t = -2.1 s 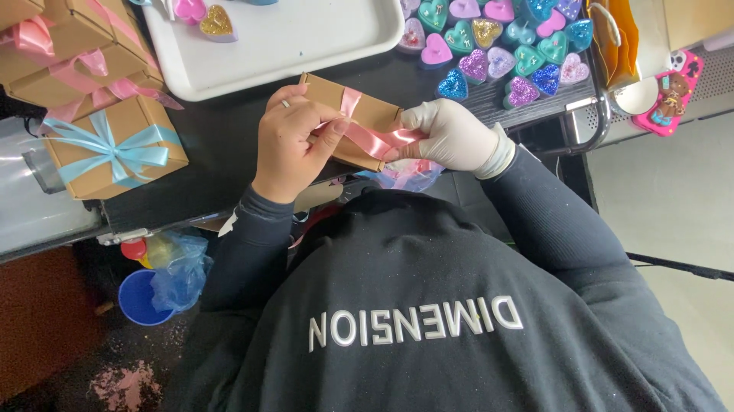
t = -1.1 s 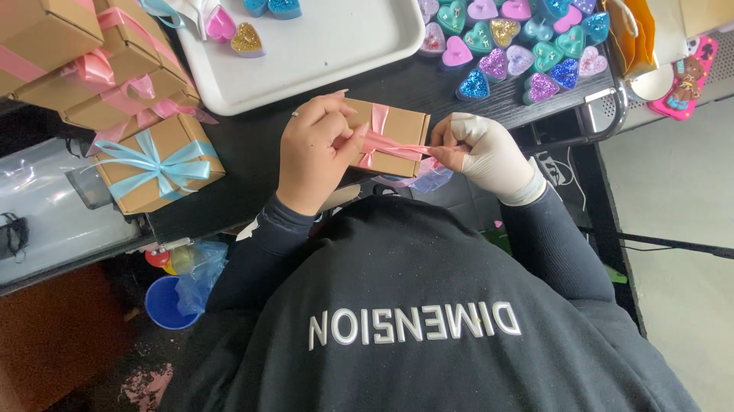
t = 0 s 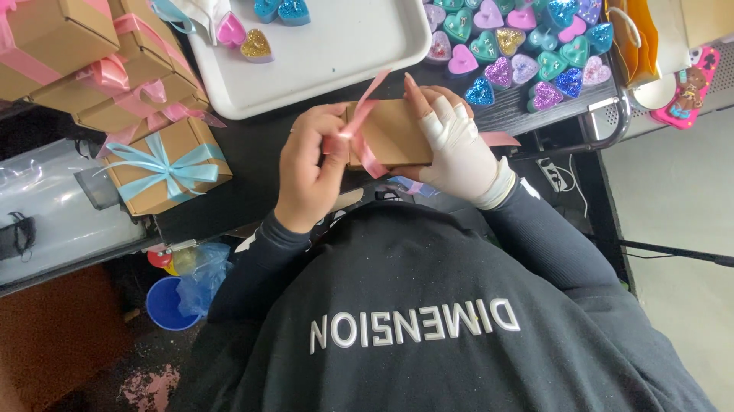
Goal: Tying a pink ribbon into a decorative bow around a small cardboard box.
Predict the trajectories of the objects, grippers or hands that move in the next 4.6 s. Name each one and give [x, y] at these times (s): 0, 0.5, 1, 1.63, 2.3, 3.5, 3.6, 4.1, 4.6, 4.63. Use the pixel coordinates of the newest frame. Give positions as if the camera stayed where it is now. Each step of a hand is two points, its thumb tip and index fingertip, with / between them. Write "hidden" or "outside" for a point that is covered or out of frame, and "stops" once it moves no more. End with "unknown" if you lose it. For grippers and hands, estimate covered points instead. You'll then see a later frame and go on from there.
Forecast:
small brown cardboard box: [390, 134] [421, 116] [392, 119] [353, 93] stops
pink satin ribbon: [357, 134] [350, 204] [376, 177] [419, 198] [422, 218] hidden hidden hidden hidden hidden
left hand: [352, 144]/[342, 137] [222, 231]/[235, 230] [376, 212]/[389, 205] [441, 255]/[451, 253] [404, 217]/[407, 198] [354, 164]/[348, 164] [360, 177]/[352, 175] [387, 155]/[388, 151] [427, 152]/[421, 140] [422, 152]/[418, 142]
right hand: [397, 175]/[410, 79] [426, 160]/[445, 77] [399, 156]/[412, 88] [480, 199]/[528, 146] [453, 208]/[443, 199] [423, 123]/[423, 117] [423, 123]/[424, 116] [443, 136]/[444, 126] [433, 136]/[429, 130] [433, 136]/[428, 130]

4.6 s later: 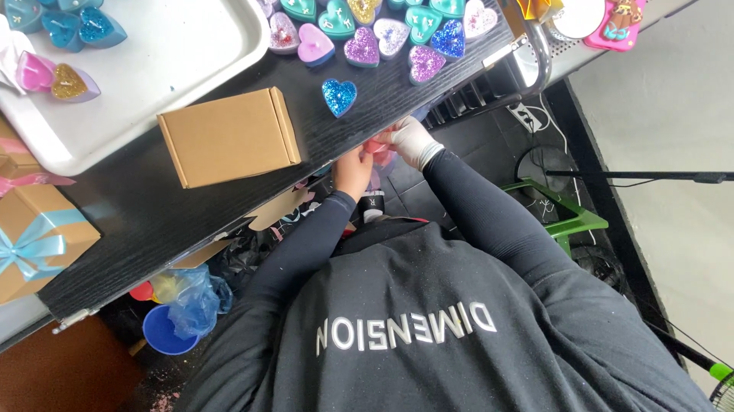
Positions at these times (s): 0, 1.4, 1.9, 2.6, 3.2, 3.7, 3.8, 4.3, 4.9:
sheer light pink ribbon: [380, 145] [347, 191] [320, 230] [297, 305] [199, 325] [276, 301] [286, 275] [303, 246] [228, 252]
left hand: [372, 151]/[367, 140] [320, 211]/[328, 211] [289, 287]/[286, 287] [235, 367]/[247, 359] [109, 336]/[129, 314] [265, 307]/[266, 299] [256, 306]/[258, 299] [130, 317]/[172, 314] [210, 269]/[186, 227]
right hand: [377, 133]/[371, 127] [379, 127]/[372, 113] [374, 179]/[352, 171] [305, 304]/[274, 240] [382, 233]/[381, 209] [286, 278]/[252, 241] [319, 243]/[286, 214] [505, 57]/[496, 25] [238, 270]/[201, 204]

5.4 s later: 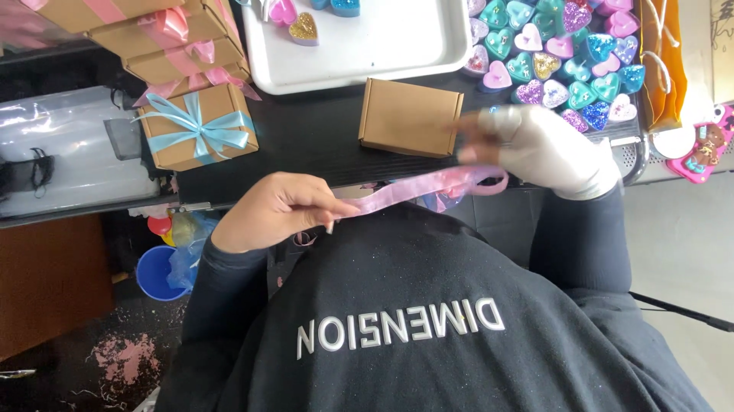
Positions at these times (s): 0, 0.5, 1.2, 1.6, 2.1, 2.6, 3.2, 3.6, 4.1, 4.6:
small brown cardboard box: [411, 117] [395, 114] [393, 168] [394, 143] [407, 145] [405, 124] [377, 141] [384, 157] [379, 140] [375, 142]
sheer light pink ribbon: [413, 188] [399, 189] [450, 200] [337, 206] [453, 143] [432, 190] [420, 190] [406, 150] [454, 125] [451, 133]
left hand: [331, 218]/[347, 208] [362, 175]/[372, 162] [366, 159]/[388, 157] [382, 132]/[391, 125] [397, 131]/[389, 121] [394, 119]/[370, 114] [406, 136]/[434, 133] [438, 91]/[463, 65] [414, 158]/[408, 109] [407, 178]/[409, 130]
right hand: [466, 172]/[460, 159] [407, 166]/[421, 61] [468, 131]/[385, 103] [416, 134]/[429, 83] [458, 134]/[459, 108] [405, 140]/[428, 82] [384, 143]/[404, 104] [402, 133]/[405, 113] [427, 99]/[403, 117] [466, 95]/[437, 99]

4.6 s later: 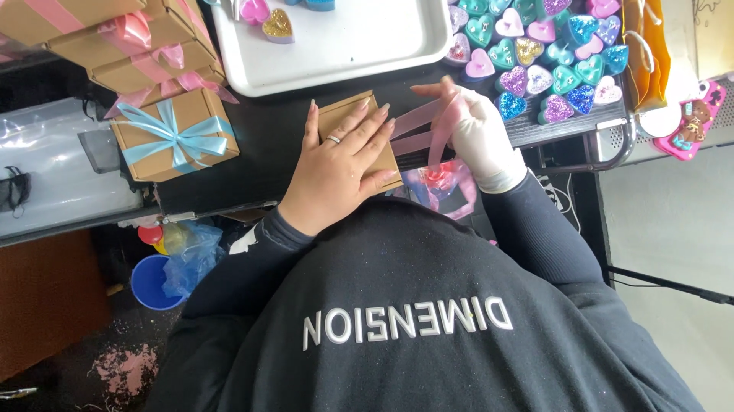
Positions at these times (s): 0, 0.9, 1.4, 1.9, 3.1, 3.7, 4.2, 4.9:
small brown cardboard box: [357, 142] [359, 142] [358, 144] [364, 140] [361, 132] [356, 134] [371, 129] [367, 120]
sheer light pink ribbon: [434, 128] [462, 136] [461, 145] [434, 153] [376, 159] [358, 147] [370, 141] [369, 140]
left hand: [392, 176]/[391, 128] [390, 172]/[405, 141] [390, 174]/[404, 139] [406, 196]/[406, 129] [365, 137]/[368, 94] [338, 133]/[353, 101] [345, 136]/[346, 104] [338, 139]/[336, 111]
right hand: [445, 89]/[417, 94] [551, 71]/[487, 86] [552, 78]/[539, 73] [468, 162]/[442, 118] [389, 139]/[381, 96] [396, 159]/[387, 118] [412, 144]/[418, 117] [414, 157]/[408, 137]

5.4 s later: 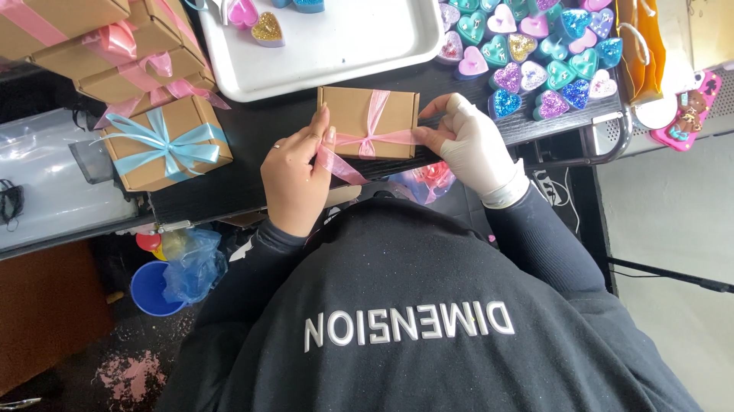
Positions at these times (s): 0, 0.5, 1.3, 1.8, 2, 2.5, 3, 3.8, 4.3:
small brown cardboard box: [368, 122] [369, 128] [399, 131] [382, 110] [381, 91] [376, 100] [365, 137] [361, 142] [375, 113]
sheer light pink ribbon: [367, 140] [363, 144] [404, 147] [406, 124] [403, 108] [400, 113] [388, 138] [382, 148] [388, 132]
left hand: [331, 135]/[326, 109] [325, 132]/[320, 96] [296, 139]/[322, 135] [377, 164]/[384, 151] [382, 144]/[393, 168] [387, 151]/[406, 183] [413, 173]/[413, 191] [395, 177]/[410, 179] [399, 192]/[408, 166]
right hand: [418, 134]/[428, 116] [405, 150]/[413, 150] [452, 124]/[434, 113] [440, 125]/[412, 107] [443, 104]/[424, 89] [404, 147]/[404, 116] [402, 149]/[400, 127] [418, 113]/[406, 124] [433, 103]/[419, 113]

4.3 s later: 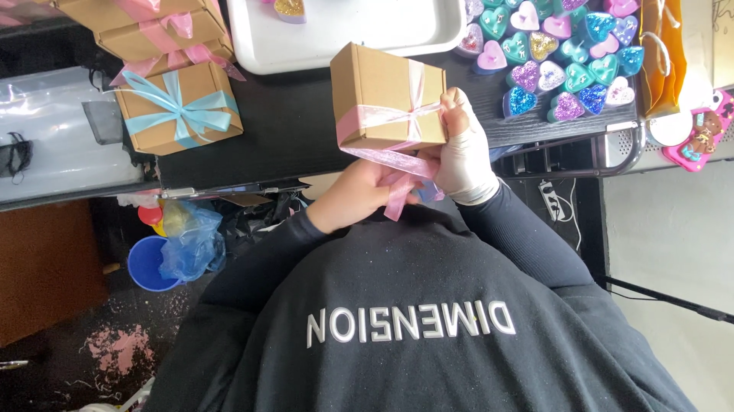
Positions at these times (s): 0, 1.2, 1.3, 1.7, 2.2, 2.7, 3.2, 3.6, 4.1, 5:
small brown cardboard box: [390, 101] [375, 138] [376, 137] [373, 132] [366, 138] [382, 148] [380, 144] [374, 136] [375, 128] [380, 144]
sheer light pink ribbon: [401, 121] [383, 151] [384, 150] [379, 144] [371, 157] [381, 168] [379, 164] [379, 152] [379, 144] [385, 158]
left hand: [406, 183]/[417, 159] [353, 151]/[339, 109] [352, 148]/[339, 107] [347, 142]/[334, 102] [337, 145]/[331, 106] [349, 151]/[348, 113] [347, 146]/[347, 106] [344, 143]/[339, 107] [354, 120]/[344, 84] [354, 160]/[355, 115]
right hand: [450, 95]/[434, 104] [427, 122]/[429, 129] [429, 122]/[430, 129] [425, 120]/[437, 127] [431, 169]/[423, 168] [453, 192]/[437, 184] [452, 183]/[438, 186] [442, 164]/[447, 171] [435, 152]/[450, 159] [441, 158]/[468, 164]

